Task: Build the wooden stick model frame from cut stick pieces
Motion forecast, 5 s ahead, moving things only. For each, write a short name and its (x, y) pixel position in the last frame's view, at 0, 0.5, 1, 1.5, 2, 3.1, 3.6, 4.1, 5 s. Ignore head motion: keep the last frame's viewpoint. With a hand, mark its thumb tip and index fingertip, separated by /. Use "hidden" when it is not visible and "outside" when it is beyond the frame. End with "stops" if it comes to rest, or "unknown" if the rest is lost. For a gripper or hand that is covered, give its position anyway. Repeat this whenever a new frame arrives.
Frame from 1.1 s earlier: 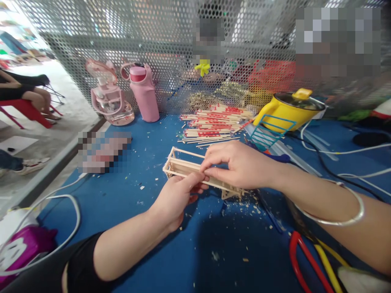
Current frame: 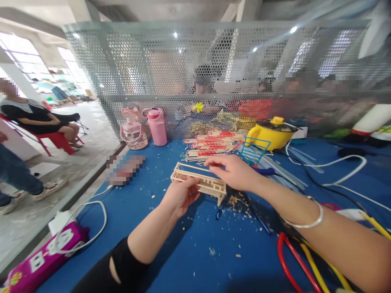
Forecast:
wooden stick model frame: (199, 181) (199, 178) (199, 179) (196, 178) (197, 178) (197, 184) (185, 215) (192, 230) (191, 226)
left hand: (202, 179)/(196, 177) (200, 180)/(198, 178) (199, 180)/(200, 180) (198, 181)/(200, 181) (197, 179)/(200, 179) (195, 186)/(195, 185) (188, 226)/(184, 222) (194, 243)/(187, 230) (191, 237)/(185, 226)
right hand: (211, 168)/(204, 168) (211, 188)/(208, 181) (211, 191)/(205, 181) (205, 191)/(199, 181) (207, 192)/(200, 180) (273, 271)/(262, 240) (210, 256)/(204, 234) (203, 252)/(202, 250) (196, 246)/(196, 249)

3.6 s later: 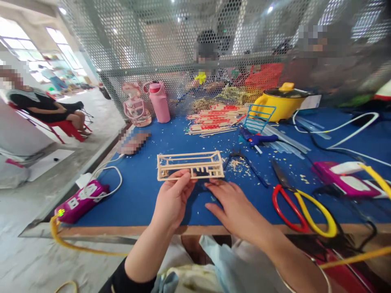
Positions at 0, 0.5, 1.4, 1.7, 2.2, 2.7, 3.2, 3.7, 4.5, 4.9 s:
wooden stick model frame: (190, 166) (196, 182) (195, 180) (194, 180) (192, 178) (191, 179) (189, 181) (187, 179) (187, 177) (188, 176)
left hand: (192, 173)/(189, 172) (198, 185)/(192, 180) (195, 182)/(190, 178) (198, 184)/(189, 176) (196, 183)/(186, 177) (196, 183)/(188, 178) (190, 181)/(189, 177) (195, 184)/(190, 176) (200, 182)/(193, 175) (197, 180)/(188, 179)
right hand: (212, 200)/(207, 186) (206, 188)/(205, 191) (199, 185)/(200, 191) (200, 186)/(200, 190) (209, 213)/(213, 215) (209, 203)/(200, 194) (214, 179)/(209, 175) (197, 183)/(197, 186) (202, 177)/(203, 185) (204, 159)/(199, 162)

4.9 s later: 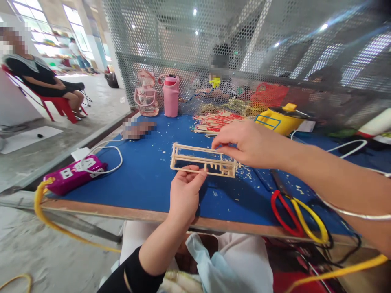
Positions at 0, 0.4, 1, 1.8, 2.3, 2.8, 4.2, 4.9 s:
wooden stick model frame: (204, 160) (203, 159) (192, 153) stops
blue-handled cutting pliers: (254, 166) (254, 166) (254, 166) (249, 165) (258, 161) (265, 167) (252, 175) (257, 170)
short wooden stick piece: (205, 168) (214, 177) (227, 191) hidden hidden hidden hidden hidden
left hand: (207, 169)/(196, 168) (205, 168)/(200, 168) (193, 166)/(198, 166) (225, 183)/(229, 190) (227, 180)/(220, 190) (228, 183)/(216, 188) (220, 180)/(215, 186) (254, 238)/(256, 250)
right hand: (220, 148)/(212, 152) (209, 167)/(211, 171) (231, 192)/(228, 193) (252, 173)/(253, 174) (278, 174)/(276, 170) (275, 193)/(266, 183) (265, 198)/(262, 191) (263, 192)/(255, 198)

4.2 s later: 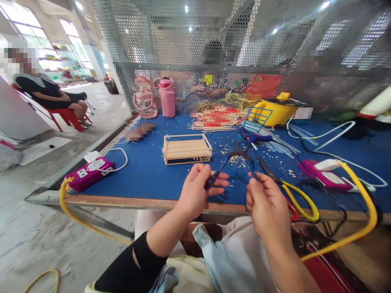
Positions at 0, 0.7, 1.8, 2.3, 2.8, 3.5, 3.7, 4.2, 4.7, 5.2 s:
blue-handled cutting pliers: (236, 160) (241, 155) (259, 156) (265, 154) (258, 142) (248, 144) (249, 143) (236, 170) stops
short wooden stick piece: hidden hidden hidden (216, 166) (229, 172) (219, 165) (217, 163) (221, 155) (223, 155) (225, 157)
left hand: (212, 167)/(208, 173) (239, 211)/(242, 221) (216, 166)/(219, 170) (221, 167)/(223, 168) (230, 171)/(226, 176) (225, 169)/(225, 186) (217, 162)/(219, 173) (220, 156)/(222, 165) (220, 157)/(223, 164) (223, 159)/(226, 165)
right hand: (251, 179)/(250, 174) (248, 174)/(244, 180) (252, 188)/(246, 161) (244, 185)/(241, 160) (234, 168)/(234, 158) (225, 169)/(226, 159) (230, 174)/(229, 161) (229, 202)/(223, 178) (232, 208)/(221, 179) (237, 210)/(222, 178)

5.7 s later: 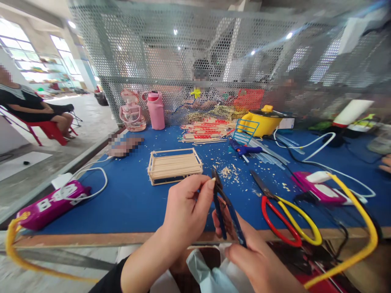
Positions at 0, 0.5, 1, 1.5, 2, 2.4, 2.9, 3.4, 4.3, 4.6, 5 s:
blue-handled cutting pliers: (224, 202) (224, 204) (230, 204) (225, 174) (233, 175) stops
red and yellow scissors: (279, 205) (279, 205) (279, 205) (279, 205) (290, 212) (257, 240) (245, 229) (248, 236) (237, 237) (241, 225) (296, 213)
short wooden stick piece: (213, 180) (216, 181) (203, 171) (208, 178) (205, 188) (216, 189) (221, 186) (227, 192) (223, 200) (215, 195) (202, 191)
left hand: (211, 183)/(215, 191) (213, 184)/(218, 190) (201, 173)/(203, 186) (207, 178)/(211, 191) (204, 188)/(208, 199) (214, 190)/(217, 204) (220, 188)/(223, 199) (223, 196)/(222, 212) (219, 203)/(215, 216) (212, 197)/(213, 208) (204, 192)/(210, 200)
right hand: (225, 240)/(211, 201) (221, 231)/(214, 194) (230, 232)/(226, 189) (229, 175)/(237, 161) (284, 214)/(281, 196) (233, 257)/(226, 218) (245, 243)/(219, 213) (239, 239)/(223, 236) (227, 247)/(231, 242) (232, 234)/(240, 234) (292, 220)/(313, 236)

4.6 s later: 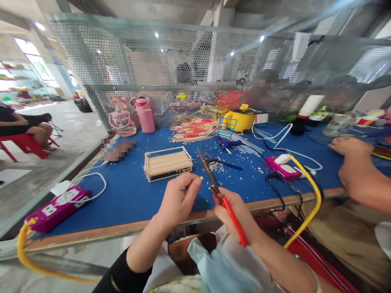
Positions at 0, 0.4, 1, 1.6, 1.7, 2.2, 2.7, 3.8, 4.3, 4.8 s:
wooden stick model frame: (168, 164) (168, 164) (168, 164) (167, 162) (171, 159) (183, 150) (183, 158) (185, 156) stops
red and yellow scissors: (221, 196) (266, 187) (254, 178) stops
short wooden stick piece: (201, 178) (192, 178) (188, 185) hidden hidden hidden hidden hidden hidden hidden
left hand: (199, 179)/(201, 189) (193, 177)/(198, 184) (188, 180)/(189, 194) (168, 180)/(175, 181) (168, 173)/(174, 175) (178, 152)/(183, 151) (179, 156)/(183, 153) (184, 156)/(185, 154) (180, 153)/(183, 152) (184, 154)/(183, 153)
right hand: (217, 206)/(222, 205) (263, 193)/(277, 201) (195, 187)/(186, 189) (183, 164)/(182, 167) (183, 158)/(183, 160) (193, 144)/(191, 145) (183, 151)/(180, 156) (192, 156)/(189, 150) stops

